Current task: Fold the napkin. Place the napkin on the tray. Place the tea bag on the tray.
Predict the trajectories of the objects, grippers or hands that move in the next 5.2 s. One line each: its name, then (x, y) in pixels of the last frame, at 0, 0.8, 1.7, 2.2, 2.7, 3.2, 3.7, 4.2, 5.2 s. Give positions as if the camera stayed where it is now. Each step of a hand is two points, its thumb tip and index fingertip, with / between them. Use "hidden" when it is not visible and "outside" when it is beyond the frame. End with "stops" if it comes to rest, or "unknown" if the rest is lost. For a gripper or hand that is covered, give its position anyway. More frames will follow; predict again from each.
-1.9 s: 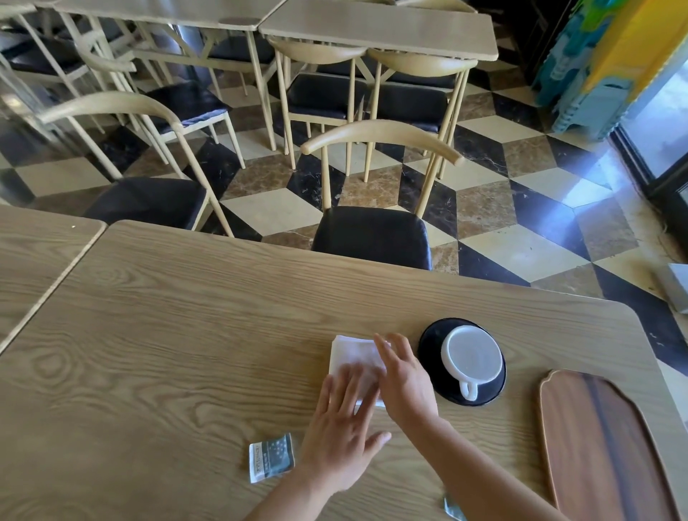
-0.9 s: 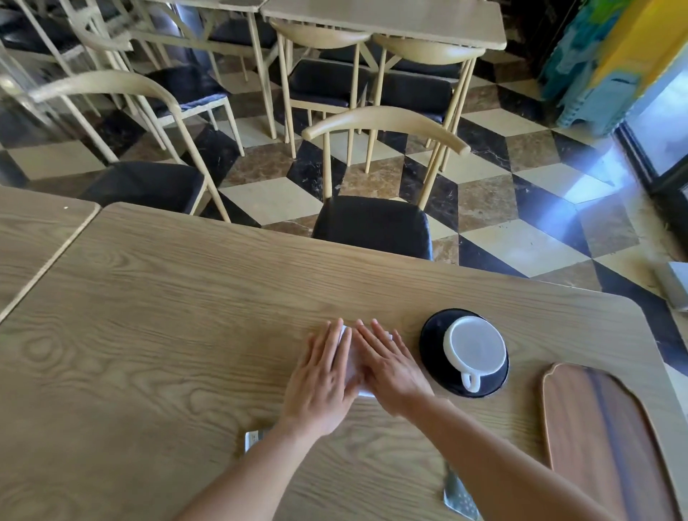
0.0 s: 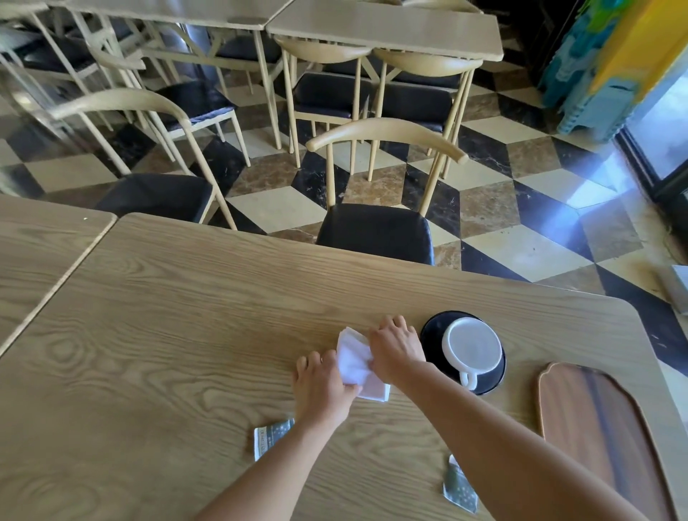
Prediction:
white napkin: (362, 365) (384, 355) (488, 384) (587, 422) (588, 409) (581, 401) (583, 399) (587, 401) (593, 404)
left hand: (357, 385)/(335, 367) (386, 384)/(373, 372) (473, 399)/(471, 388) (577, 442)/(574, 432) (588, 429)/(571, 403) (578, 416)/(568, 386) (575, 418)/(576, 423) (564, 417)/(568, 408) (294, 443)/(291, 415)
right hand: (377, 355)/(374, 345) (397, 363)/(411, 376) (513, 422)/(513, 416) (623, 460)/(628, 443) (630, 433)/(630, 417) (624, 422)/(624, 403) (617, 419)/(622, 400) (621, 420)/(631, 396) (460, 448)/(460, 419)

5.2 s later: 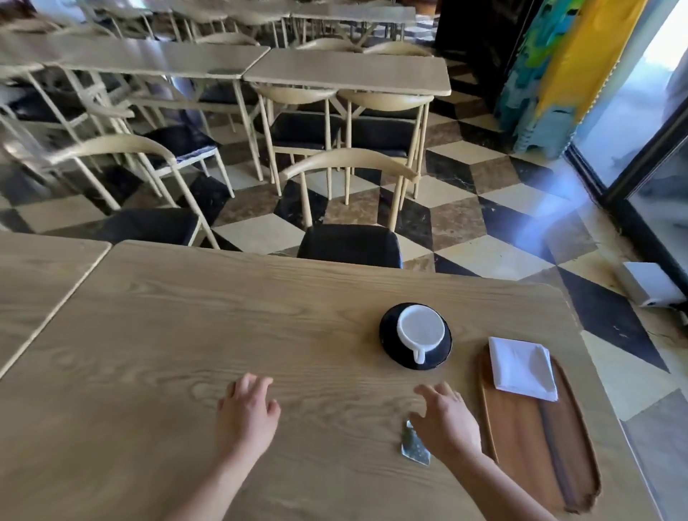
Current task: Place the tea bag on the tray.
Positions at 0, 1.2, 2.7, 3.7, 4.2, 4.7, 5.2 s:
green tea bag: hidden (349, 430) (376, 416) (544, 426) (543, 420) stops
green tea bag: (415, 444) (375, 430) (408, 424) (550, 429) (550, 427) (549, 425) (546, 423)
left hand: (272, 419)/(269, 395) (347, 436)/(339, 412) (366, 405)/(369, 403) (523, 403)/(520, 406) (520, 445)/(526, 433) stops
right hand: (411, 410)/(412, 388) (376, 433)/(376, 408) (418, 419)/(411, 413) (564, 420)/(557, 408) (558, 439)/(555, 425) (551, 436)/(547, 419) (546, 434)/(543, 413)

